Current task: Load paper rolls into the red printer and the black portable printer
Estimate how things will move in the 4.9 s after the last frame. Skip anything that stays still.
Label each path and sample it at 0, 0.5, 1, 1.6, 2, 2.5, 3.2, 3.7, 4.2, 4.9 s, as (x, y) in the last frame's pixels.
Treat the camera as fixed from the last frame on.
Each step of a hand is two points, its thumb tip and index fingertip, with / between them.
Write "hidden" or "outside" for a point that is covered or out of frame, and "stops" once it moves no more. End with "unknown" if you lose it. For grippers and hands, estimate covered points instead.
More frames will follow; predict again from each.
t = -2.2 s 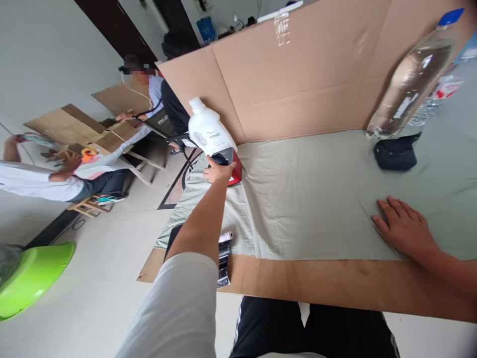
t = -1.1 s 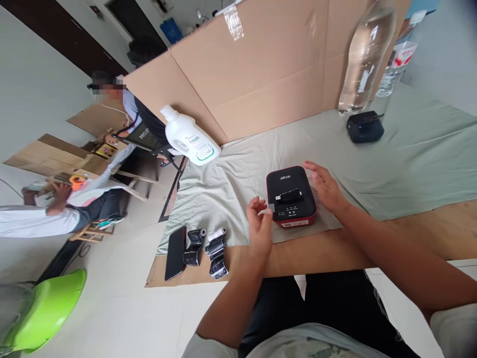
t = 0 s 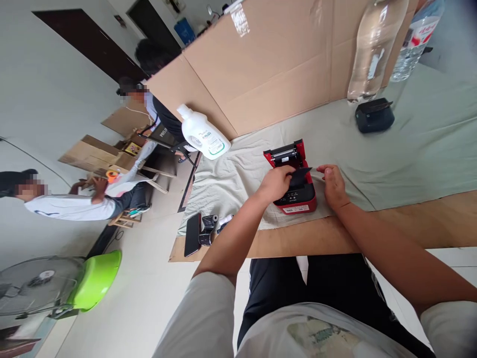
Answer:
black paper roll: (209, 223) (209, 223) (209, 223) (209, 223) (209, 223) (198, 234) (295, 178) (297, 179) (292, 183) hidden
black paper roll: (296, 179) (292, 185) (295, 180) (218, 200) (221, 203) stops
left hand: (287, 177)/(294, 176) (288, 180)/(294, 181) (294, 186)/(296, 181) (223, 203)/(223, 195) (213, 212)/(215, 204) (201, 234)/(205, 226) (294, 183)/(295, 178) (296, 185)/(299, 180) (277, 154)/(278, 145) (279, 192)/(281, 186)
right hand: (328, 168)/(319, 169) (325, 167)/(317, 172) (327, 166)/(319, 172) (325, 167)/(319, 172) (323, 167)/(320, 171) (323, 168)/(320, 172) (294, 211)/(293, 192) (294, 203)/(290, 194) (295, 204)/(290, 199) (290, 208)/(298, 183)

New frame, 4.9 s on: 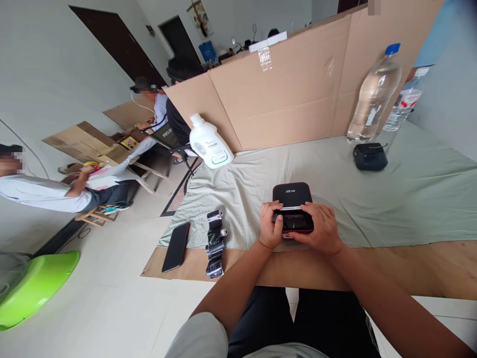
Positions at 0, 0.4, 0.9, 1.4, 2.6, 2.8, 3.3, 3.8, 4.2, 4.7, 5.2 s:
red printer with black lid: (292, 208) (295, 212) (265, 194) (222, 168) stops
black portable printer: (370, 156) (370, 156) (370, 156) (370, 156) (367, 152) (346, 161) (277, 198) (288, 203) (290, 204) (294, 211) (294, 218)
left hand: (281, 216)/(283, 209) (271, 211)/(280, 206) (243, 190)/(249, 189) (209, 164)/(211, 167) (279, 199)/(279, 200) (282, 200)/(281, 199) (275, 197)/(272, 189) (277, 197)/(282, 192) (279, 201)/(282, 197) (284, 205)/(287, 203) (276, 207)/(279, 209)
right hand: (289, 233)/(300, 209) (316, 205)/(309, 203) (294, 225)/(291, 209) (288, 233)/(288, 219) (354, 163)/(390, 151) (338, 171)/(368, 156) (291, 205)/(296, 186) (286, 205)/(291, 188) (289, 206)/(295, 183) (301, 191)/(298, 192) (298, 196)/(297, 194)

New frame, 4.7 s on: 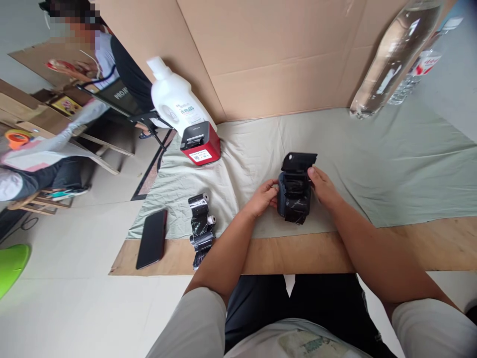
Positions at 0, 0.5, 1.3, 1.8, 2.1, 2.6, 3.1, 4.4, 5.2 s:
black paper roll: (203, 222) (203, 222) (203, 222) (203, 222) (203, 222) (203, 222) hidden (198, 221) (268, 223)
black paper roll: (295, 186) (295, 186) (302, 191) (298, 194) (300, 193) (301, 192) (278, 189) hidden (174, 225)
left hand: (283, 187)/(284, 184) (273, 189)/(276, 191) (295, 193)/(298, 190) (295, 198)/(299, 189) (295, 194)/(296, 188) (296, 197)/(296, 189) (273, 197)/(277, 185) (204, 216)/(204, 217) (267, 227)/(273, 217)

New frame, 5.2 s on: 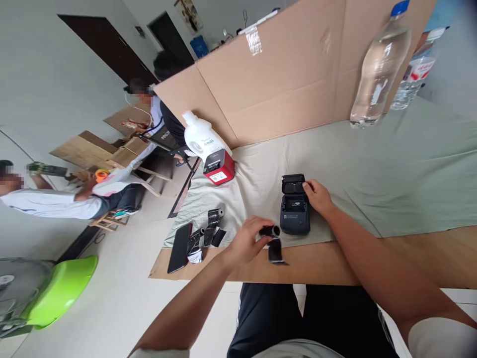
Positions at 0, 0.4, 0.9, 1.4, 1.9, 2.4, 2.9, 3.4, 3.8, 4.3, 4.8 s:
red printer with black lid: (219, 167) (219, 167) (219, 167) (219, 167) (219, 167) (219, 167) (219, 167) (219, 167) (219, 167) (248, 178) (294, 197)
black portable printer: (295, 209) (296, 209) (296, 210) (295, 214) (289, 215) (308, 185) (376, 140) stops
black paper roll: (270, 232) (295, 201) (295, 208) hidden hidden hidden hidden hidden hidden hidden hidden
left hand: (269, 236)/(274, 227) (294, 207)/(298, 199) (290, 214)/(284, 200) (290, 219)/(280, 205) (280, 215)/(273, 201) (286, 218)/(283, 209) (291, 223)/(294, 224) (243, 180)/(236, 175) (228, 165)/(207, 163) unknown
right hand: (303, 184)/(301, 187) (302, 184)/(301, 187) (308, 178)/(298, 188) (293, 205)/(305, 203) (288, 211)/(292, 196) (307, 174)/(310, 172) (379, 125)/(385, 127) (348, 183)/(358, 171) (308, 204)/(308, 192) (298, 167)/(299, 160) (311, 173)/(296, 178)

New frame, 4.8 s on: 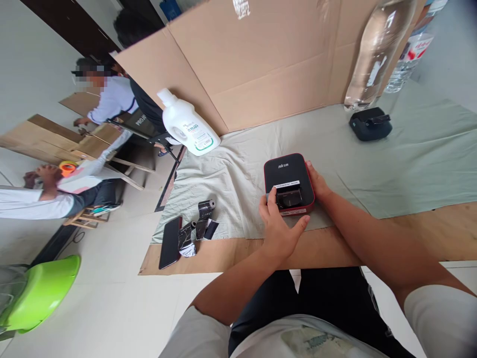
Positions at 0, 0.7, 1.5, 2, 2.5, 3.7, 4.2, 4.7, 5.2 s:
black paper roll: hidden hidden (288, 183) (291, 179) (230, 182) (190, 208) stops
black paper roll: (206, 207) (206, 207) (206, 207) (206, 207) hidden (218, 189) (291, 178) (291, 175) (288, 182)
left hand: (307, 217)/(274, 189) (271, 193)/(265, 162) (270, 176)/(272, 169) (287, 185)/(294, 183) (230, 188)/(239, 176) (221, 198)/(226, 190) (290, 182)/(294, 175) (290, 178)/(296, 173) (273, 157)/(273, 143)
right hand: (307, 159)/(290, 165) (296, 191)/(286, 165) (304, 172)/(300, 161) (311, 167)/(307, 164) unknown

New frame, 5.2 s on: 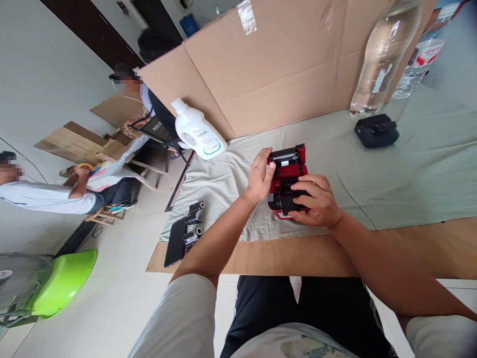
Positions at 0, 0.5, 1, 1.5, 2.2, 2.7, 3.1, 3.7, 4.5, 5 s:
red printer with black lid: (288, 186) (289, 187) (289, 189) (288, 185) (235, 167) (212, 160) stops
black portable printer: (376, 131) (376, 131) (376, 131) (376, 131) (376, 131) (376, 131) (376, 131) (326, 145) (279, 191) (285, 192)
left hand: (273, 163)/(274, 149) (272, 203)/(274, 187) (265, 202)/(265, 183) (265, 198)/(268, 179) unknown
right hand: (286, 213)/(296, 207) (288, 211)/(292, 181) (315, 180)/(308, 173) (309, 177)/(302, 174) (289, 197)/(287, 192) (284, 212)/(286, 194) (327, 160)/(332, 149) (321, 158)/(333, 135) (279, 192)/(290, 171) (284, 197)/(292, 169)

